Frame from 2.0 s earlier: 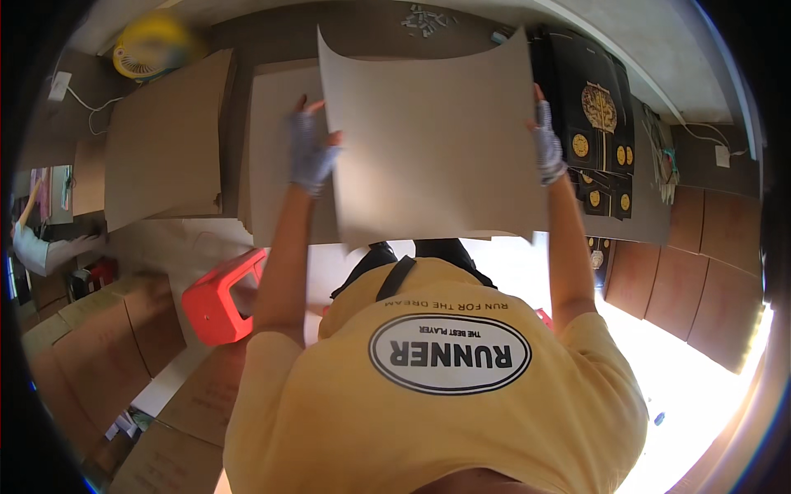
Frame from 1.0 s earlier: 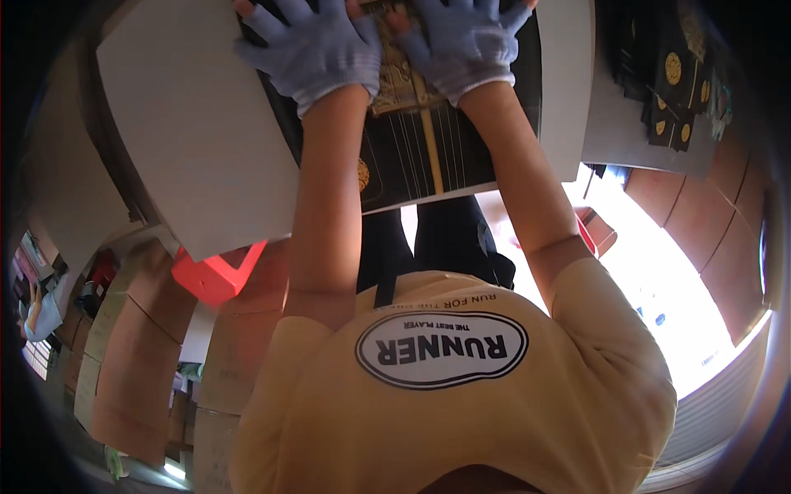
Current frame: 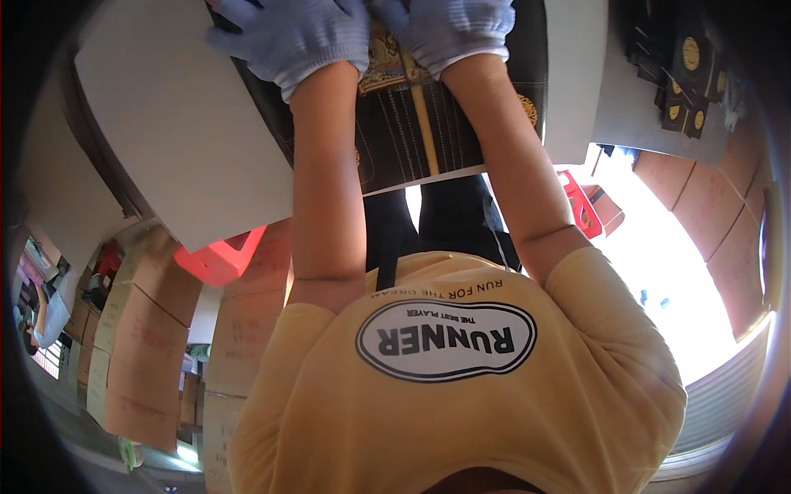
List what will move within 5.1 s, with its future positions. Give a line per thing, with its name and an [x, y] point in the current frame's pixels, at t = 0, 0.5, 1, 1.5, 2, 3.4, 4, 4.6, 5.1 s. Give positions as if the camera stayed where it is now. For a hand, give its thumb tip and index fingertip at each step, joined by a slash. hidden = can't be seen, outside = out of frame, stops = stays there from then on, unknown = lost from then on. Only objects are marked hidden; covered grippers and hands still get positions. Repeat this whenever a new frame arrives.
black and gold printed paper sheet: [395, 31] outside [393, 20] [391, 4] [395, 10] [403, 18] [412, 37] hidden hidden
left hand: outside [449, 56]/[397, 10] [465, 55]/[412, 11] [449, 53]/[399, 6] [420, 55]/[377, 12] [415, 40]/outside [406, 77]/[378, 35] unknown
right hand: outside outside [200, 95]/[169, 87] outside [435, 15]/outside [466, 136]/[485, 77] [496, 145]/[487, 151] [682, 71]/[673, 67] [575, 40]/[574, 29]

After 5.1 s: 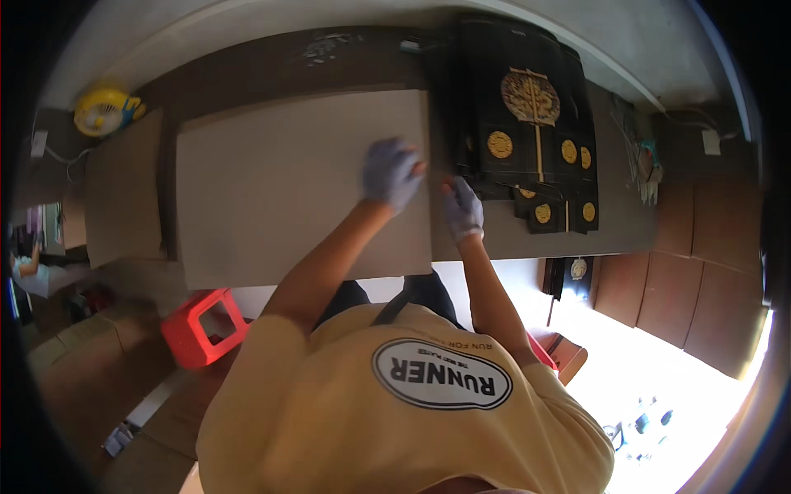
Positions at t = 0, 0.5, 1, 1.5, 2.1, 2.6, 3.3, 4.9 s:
black and gold printed paper sheet: [307, 185] [291, 193] [306, 204] [315, 204] [320, 205] [322, 213] [319, 214] [317, 203]
left hand: [419, 172]/[414, 157] [337, 240]/[325, 211] [214, 196]/[215, 196] [307, 172]/[301, 150] [303, 174]/[302, 153] [296, 173]/[297, 150] [298, 176]/[300, 155] [337, 230]/[328, 204]
right hand: [440, 193]/[447, 187] [453, 180]/[467, 179] [464, 148]/[462, 144] [331, 161]/[338, 130] [323, 173]/[330, 144] [323, 174]/[329, 147] [323, 176]/[329, 148] [350, 184]/[345, 156]

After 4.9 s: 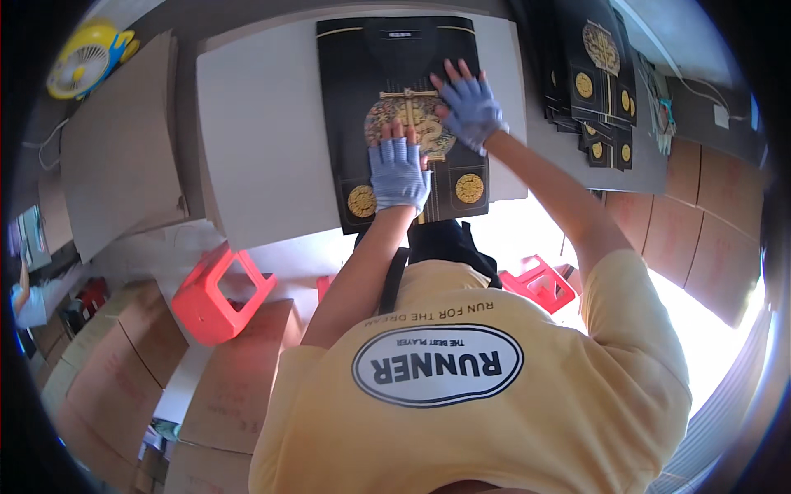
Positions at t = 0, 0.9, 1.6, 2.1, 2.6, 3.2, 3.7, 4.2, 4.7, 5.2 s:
black and gold printed paper sheet: [408, 123] [414, 124] [418, 126] [419, 120] [595, 53] [602, 53] stops
black and gold printed paper sheet: [269, 136] [269, 136] [269, 136] [269, 136] [269, 136] [269, 136] [373, 114] [361, 115] [362, 117] [379, 116]
left hand: [413, 156]/[405, 127] [423, 161]/[406, 127] [416, 161]/[403, 127] [402, 160]/[390, 128] [572, 73]/[568, 45] [593, 111]/[602, 95] [384, 205]/[380, 200] [231, 177]/[210, 179] [205, 163]/[203, 167] [224, 161]/[218, 178]
right hand: [433, 105]/[427, 74] [446, 182]/[444, 145] [443, 196]/[460, 156] [456, 217]/[457, 212] [610, 114]/[603, 117] [563, 155]/[561, 149] [503, 115]/[515, 117] [505, 119]/[510, 112] [514, 115]/[520, 113] [524, 103]/[527, 111]

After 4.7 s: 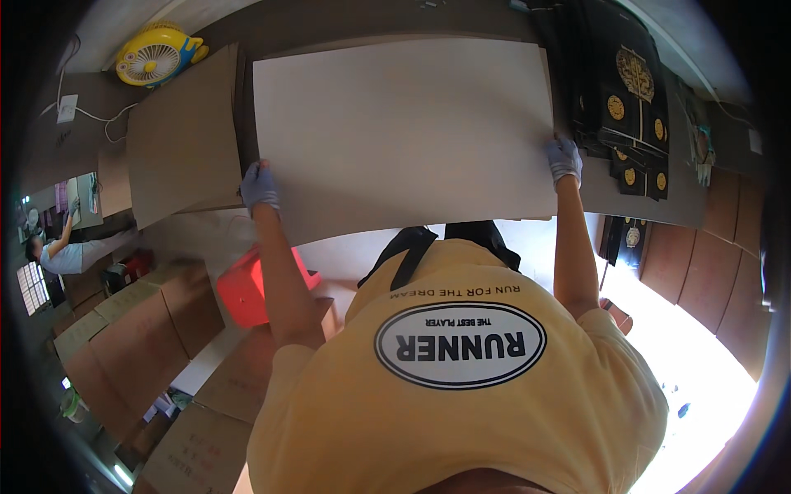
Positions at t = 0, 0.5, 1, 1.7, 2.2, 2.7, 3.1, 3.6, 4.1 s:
black and gold printed paper sheet: [408, 133] [421, 130] [447, 133] [439, 150] [438, 161] [438, 167] [441, 178] [433, 144] [442, 137]
left hand: [267, 161]/[265, 163] [284, 161]/[277, 174] [405, 119]/[382, 88] [400, 99]/[369, 77] [394, 106]/[374, 84] [392, 105]/[374, 82] [394, 109]/[376, 85] [442, 169]/[427, 140] [447, 166]/[433, 135]
right hand: [547, 137]/[554, 136] [558, 126]/[561, 134] [485, 105]/[492, 73] [436, 122]/[449, 84] [441, 125]/[456, 89] [437, 123]/[449, 88] [438, 125]/[450, 90] [432, 120]/[440, 89] [435, 122]/[442, 91]

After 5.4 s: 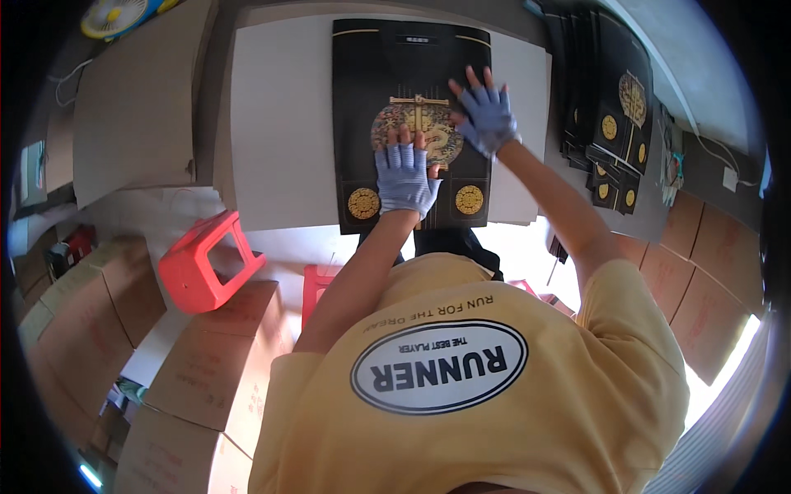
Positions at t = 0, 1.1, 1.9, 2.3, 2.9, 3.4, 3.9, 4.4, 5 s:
black and gold printed paper sheet: [417, 130] [408, 135] [412, 128] [409, 133] [595, 88] [624, 104] stops
black and gold printed paper sheet: [287, 126] [287, 126] [287, 126] [287, 126] [287, 126] [287, 126] [413, 115] [403, 120] [424, 128]
left hand: [436, 166]/[420, 131] [424, 174]/[411, 140] [422, 161]/[417, 127] [410, 167]/[402, 133] [594, 111]/[595, 84] [616, 128]/[626, 105] [352, 168]/[341, 162] [272, 142]/[243, 133] [261, 121]/[240, 125]
right hand: [453, 113]/[454, 80] [451, 34]/[466, 9] [457, 246]/[469, 218] [472, 227]/[464, 233] [614, 164]/[605, 162] [583, 207]/[586, 199] [522, 146]/[530, 148] [538, 137]/[539, 136] [567, 129]/[564, 128]

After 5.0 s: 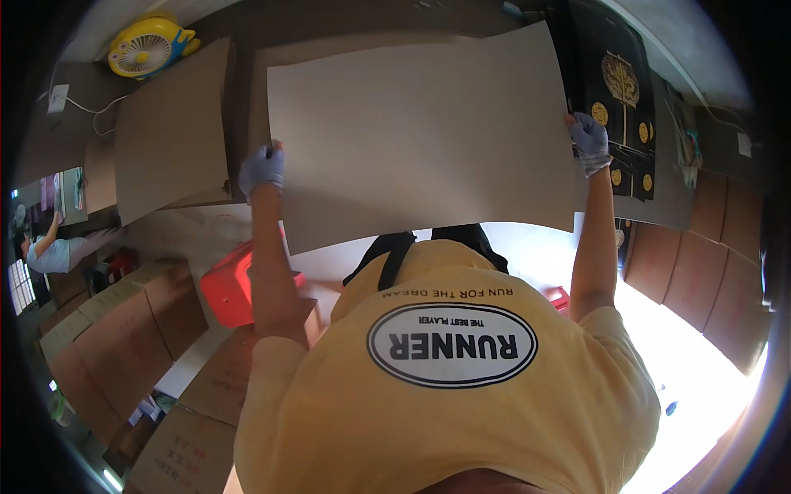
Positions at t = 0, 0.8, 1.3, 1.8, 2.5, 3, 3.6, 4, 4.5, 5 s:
black and gold printed paper sheet: [426, 136] [426, 144] [423, 145] [424, 153] [426, 162] [428, 159] [420, 140] [424, 136] [424, 140] [426, 133]
left hand: [285, 146]/[268, 151] [404, 101]/[389, 79] [396, 94]/[379, 69] [395, 94]/[382, 69] [392, 98]/[386, 73] [392, 100]/[385, 73] [402, 110]/[394, 85] [428, 147]/[422, 117] [428, 147]/[423, 117] [446, 144]/[431, 116]
right hand: [563, 116]/[562, 117] [439, 109]/[448, 78] [433, 113]/[444, 84] [430, 123]/[439, 90] [429, 121]/[441, 89] [431, 122]/[442, 90] [423, 122]/[436, 92] [428, 119]/[436, 93] [431, 120]/[437, 93] [438, 115]/[443, 87]

